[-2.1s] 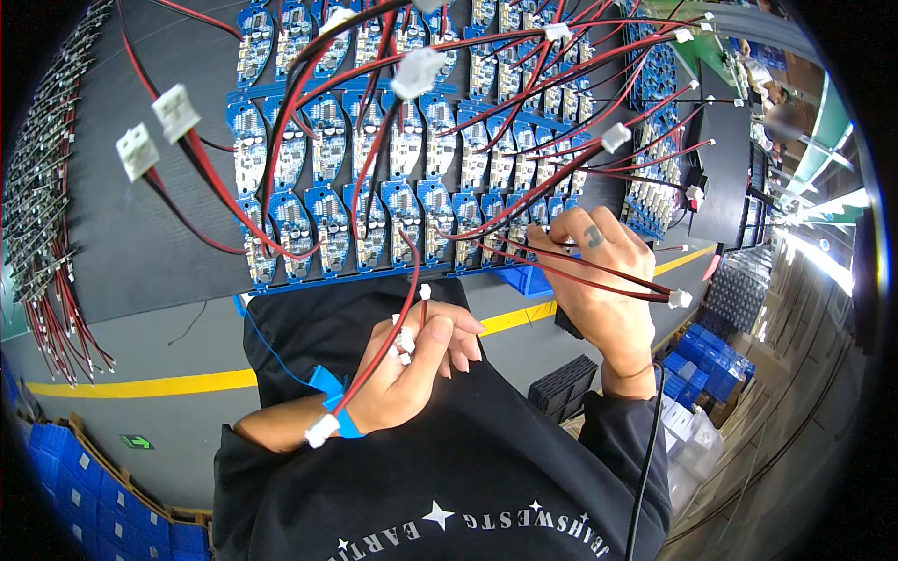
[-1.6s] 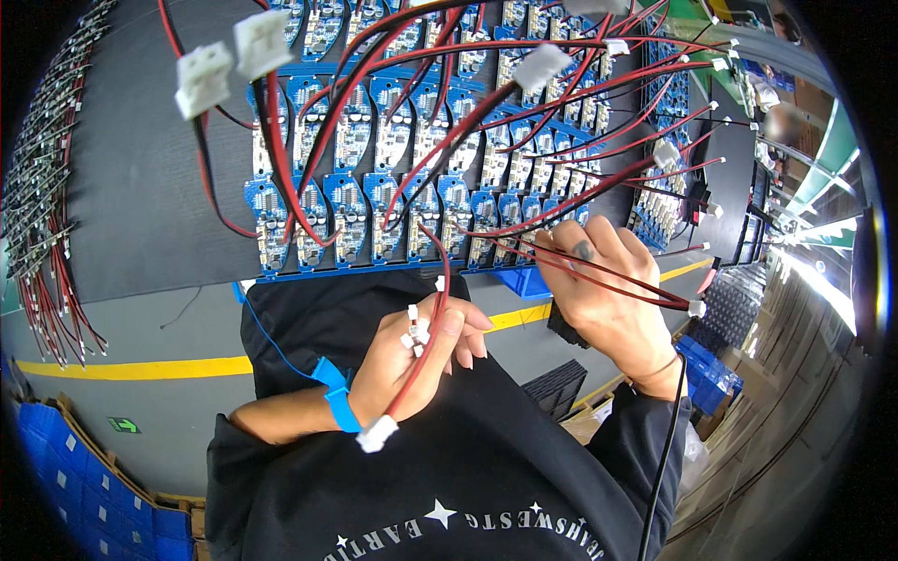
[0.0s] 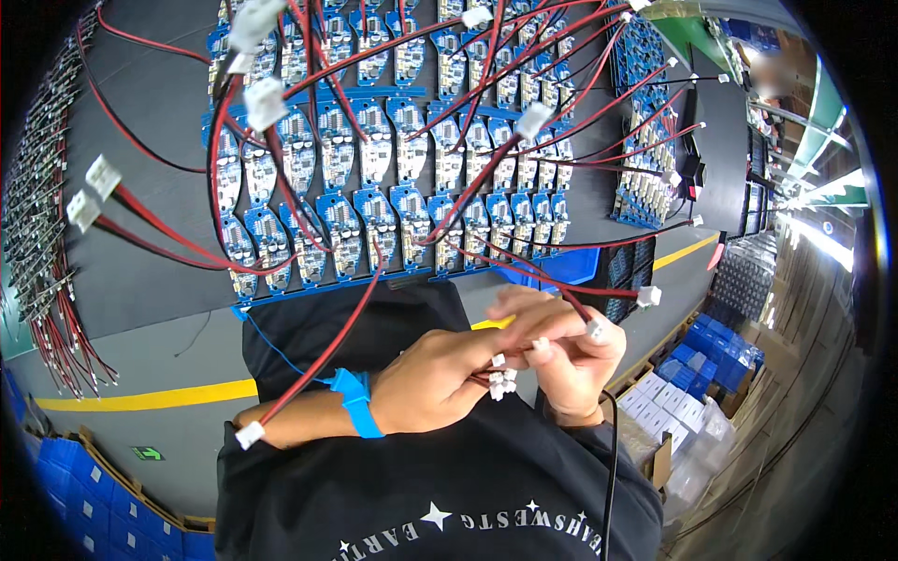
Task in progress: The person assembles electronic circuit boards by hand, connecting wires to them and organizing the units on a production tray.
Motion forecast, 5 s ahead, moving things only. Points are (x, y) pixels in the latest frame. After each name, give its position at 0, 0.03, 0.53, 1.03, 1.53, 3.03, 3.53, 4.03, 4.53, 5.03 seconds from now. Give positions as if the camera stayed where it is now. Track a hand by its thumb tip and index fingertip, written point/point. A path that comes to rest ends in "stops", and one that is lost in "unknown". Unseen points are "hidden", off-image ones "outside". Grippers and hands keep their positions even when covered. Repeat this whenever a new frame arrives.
bunch of red-black wires with white plugs: (498, 379) (498, 382) (458, 310) (452, 303) (451, 314) (465, 323) (462, 302) (452, 298) (452, 299) (474, 303)
red-black wire with white plugs: (519, 349) (532, 348) (514, 321) (568, 264) (635, 232) (629, 237) (629, 237) (629, 237) hidden hidden
red-black wire with white plugs: hidden hidden hidden hidden hidden (528, 326) (526, 308) (609, 237) (616, 238) (601, 216)
left hand: (484, 374)/(530, 337) (487, 376)/(536, 338) (501, 321)/(504, 320) (498, 310)/(500, 309) (489, 319)/(491, 324) (494, 314)/(519, 313) (508, 322)/(508, 313) (501, 322)/(498, 313) (500, 323)/(494, 315) (511, 329)/(509, 327)
right hand: (539, 356)/(535, 336) (551, 349)/(544, 338) (541, 319)/(544, 306) (560, 264)/(562, 250) (553, 262)/(550, 244) (576, 303)/(579, 286) (538, 319)/(542, 299) (567, 256)/(573, 243) (570, 255)/(563, 237) (565, 252)/(563, 242)

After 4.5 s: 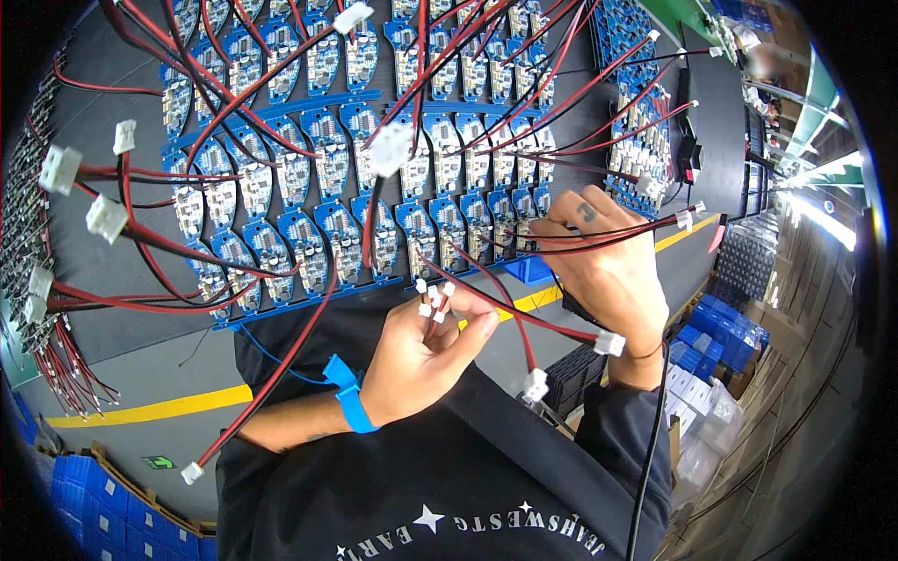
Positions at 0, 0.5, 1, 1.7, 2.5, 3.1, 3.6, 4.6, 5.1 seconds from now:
bunch of red-black wires with white plugs: (435, 304) (456, 308) (489, 353) (422, 352) (426, 353) (439, 350) (441, 466) hidden hidden
red-black wire with white plugs: (603, 233) (587, 210) (616, 226) hidden hidden hidden hidden hidden hidden
blue circuit board panel with wires: (275, 208) (275, 208) (275, 208) (275, 208) (275, 208) (275, 208) (275, 208) (275, 208) (246, 251)
left hand: (485, 326)/(479, 318) (497, 332)/(494, 330) (500, 365)/(513, 345) (460, 336)/(480, 337) (465, 334)/(485, 335) (465, 334)/(488, 336) (496, 466)/(516, 403) (139, 271)/(153, 214) (165, 282)/(163, 242)
right hand: (557, 251)/(548, 233) (551, 249)/(548, 238) (492, 367)/(487, 339) (574, 244)/(572, 231) (580, 248)/(574, 235) (572, 244)/(570, 236) (464, 421)/(492, 349) (514, 366)/(497, 333) (349, 395)/(319, 376)

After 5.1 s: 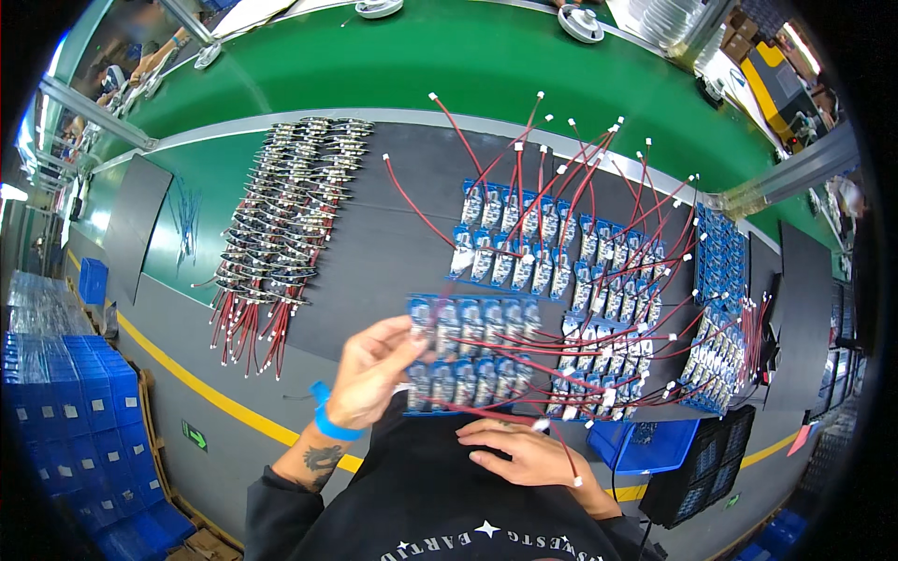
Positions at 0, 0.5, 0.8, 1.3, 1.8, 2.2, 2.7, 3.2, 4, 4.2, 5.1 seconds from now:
blue circuit board panel with wires: (471, 353) (409, 335) (386, 329) (333, 357) (347, 338) (337, 334) (348, 309) (337, 346) (346, 354) (317, 336) (315, 323)
row of blue circuit boards with wires: hidden hidden hidden (388, 317) (510, 211) (546, 249) (436, 205) stops
thin blue edge strip: hidden hidden hidden hidden hidden hidden (305, 287) (310, 290) (342, 274) (291, 265) (297, 255)
small circuit board with wire: hidden hidden hidden hidden hidden hidden hidden (303, 278) (354, 204) stops
small circuit board with wire: hidden hidden hidden hidden hidden hidden hidden hidden (298, 281) (344, 221) (312, 218)
left hand: (417, 342)/(420, 321) (306, 377)/(358, 344) (324, 330)/(353, 313) (304, 349)/(331, 347) (309, 328)/(339, 324) (303, 331)/(330, 318) (313, 313)/(333, 299) (297, 308)/(334, 313) (321, 305)/(339, 310) (286, 294)/(308, 302) (282, 290)/(307, 293)
right hand: (474, 463)/(462, 444) (489, 304)/(462, 299) (442, 262)/(403, 281) (386, 238)/(367, 267) (547, 146)/(517, 154) (575, 187)/(604, 170) (331, 250)/(320, 211) (334, 280)/(332, 279) (365, 288)/(356, 279) (391, 233)/(389, 224) (399, 223)/(399, 215)

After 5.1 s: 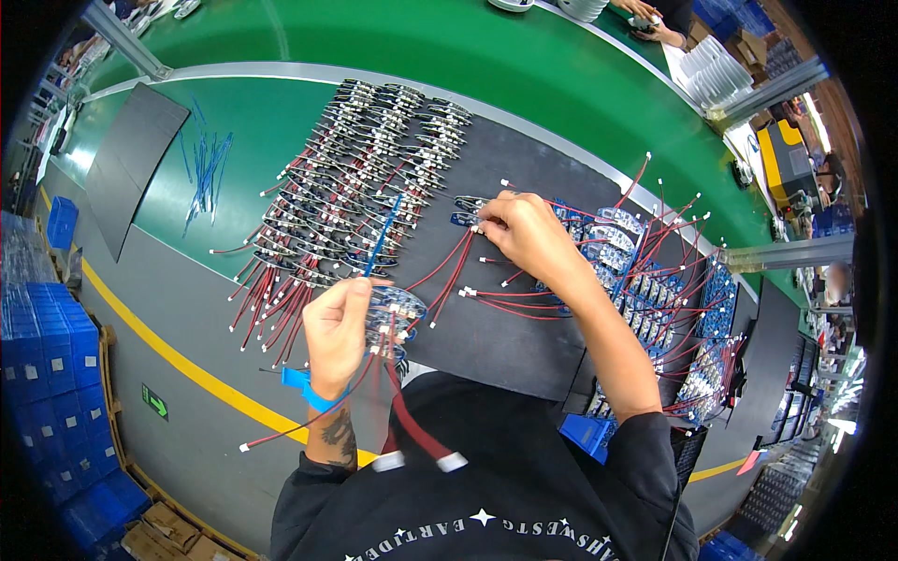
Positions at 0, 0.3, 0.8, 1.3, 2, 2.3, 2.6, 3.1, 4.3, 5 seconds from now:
blue circuit board panel with wires: (393, 320) (416, 316) (386, 346) (389, 334) (376, 339) (373, 340) (326, 366) (348, 351) (401, 330) (393, 396)
thin blue edge strip: (382, 241) (400, 247) (371, 252) (345, 253) (328, 258) (318, 257) (245, 277) (272, 264) (365, 254) (375, 272)
small circuit board with wire: (480, 224) (475, 234) (465, 251) (455, 270) (450, 271) (445, 318) (443, 394) (463, 257) (470, 225) (465, 236)
small circuit board with wire: hidden hidden (421, 280) (467, 224) (465, 231) stops
left hand: (362, 280)/(386, 285) (395, 293)/(405, 274) (358, 303)/(380, 323) (355, 315)/(383, 310) (343, 319)/(368, 310) (338, 322)/(364, 311) (283, 347)/(312, 333) (306, 330)/(334, 317) (370, 316)/(394, 315) (365, 360)/(399, 380)
right hand: (486, 224)/(484, 216) (475, 236)/(473, 220) (449, 289)/(436, 278) (487, 241)/(489, 228) (481, 280)/(483, 275) (477, 322)/(473, 316) (481, 390)/(472, 386) (492, 274)/(488, 265) (489, 236)/(490, 225) (459, 304)/(453, 297)

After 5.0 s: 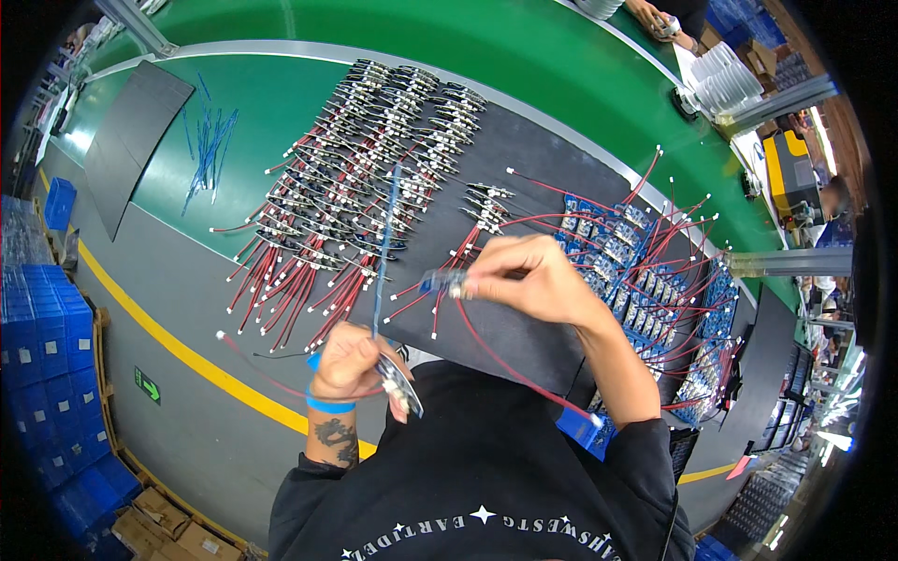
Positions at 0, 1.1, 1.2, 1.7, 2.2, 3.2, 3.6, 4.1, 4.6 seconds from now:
thin blue edge strip: (386, 252) (417, 284) (424, 284) (295, 224) (236, 152) stops
small circuit board with wire: (446, 283) (471, 228) (471, 228) (471, 228) (471, 228) hidden hidden hidden hidden
small circuit board with wire: hidden (453, 366) (464, 372) (458, 270) (466, 246) stops
left hand: (371, 344)/(404, 366) (437, 367)/(428, 401) (447, 386)/(419, 412) (337, 302)/(324, 347) (232, 159)/(215, 186) (455, 262)/(443, 265) (464, 272)/(448, 265) (318, 284)/(300, 283) (315, 269)/(311, 271)
right hand: (470, 290)/(464, 283) (478, 370)/(461, 357) (484, 376)/(469, 364) (477, 277)/(472, 265) (522, 257)/(549, 162) (589, 277)/(560, 236) (572, 341)/(559, 294) (397, 265)/(411, 257) (326, 246)/(340, 239)

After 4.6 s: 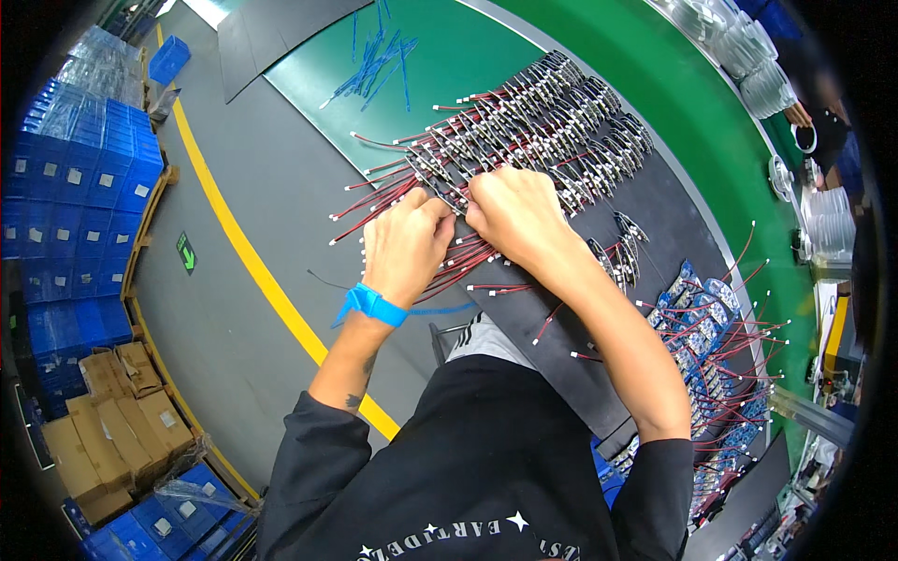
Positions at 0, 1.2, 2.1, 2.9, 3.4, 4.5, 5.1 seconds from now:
small circuit board with wire: (631, 227) (631, 227) (631, 227) (631, 227) (635, 224) (666, 235) (666, 235)
small circuit board with wire: (603, 264) (603, 264) (603, 271) (604, 265) (605, 265) (606, 256) (617, 250)
left hand: (446, 219)/(441, 219) (524, 280)/(516, 268) (587, 275)/(585, 270) (589, 273)/(581, 269) (588, 272)/(585, 266) (592, 267)/(579, 262) (601, 257)/(592, 250)
right hand: (471, 203)/(486, 204) (660, 252)/(665, 242) (625, 274)/(629, 275) (644, 248)/(647, 248) (641, 245)/(646, 242) (649, 243)/(656, 225) (543, 349)/(539, 335)

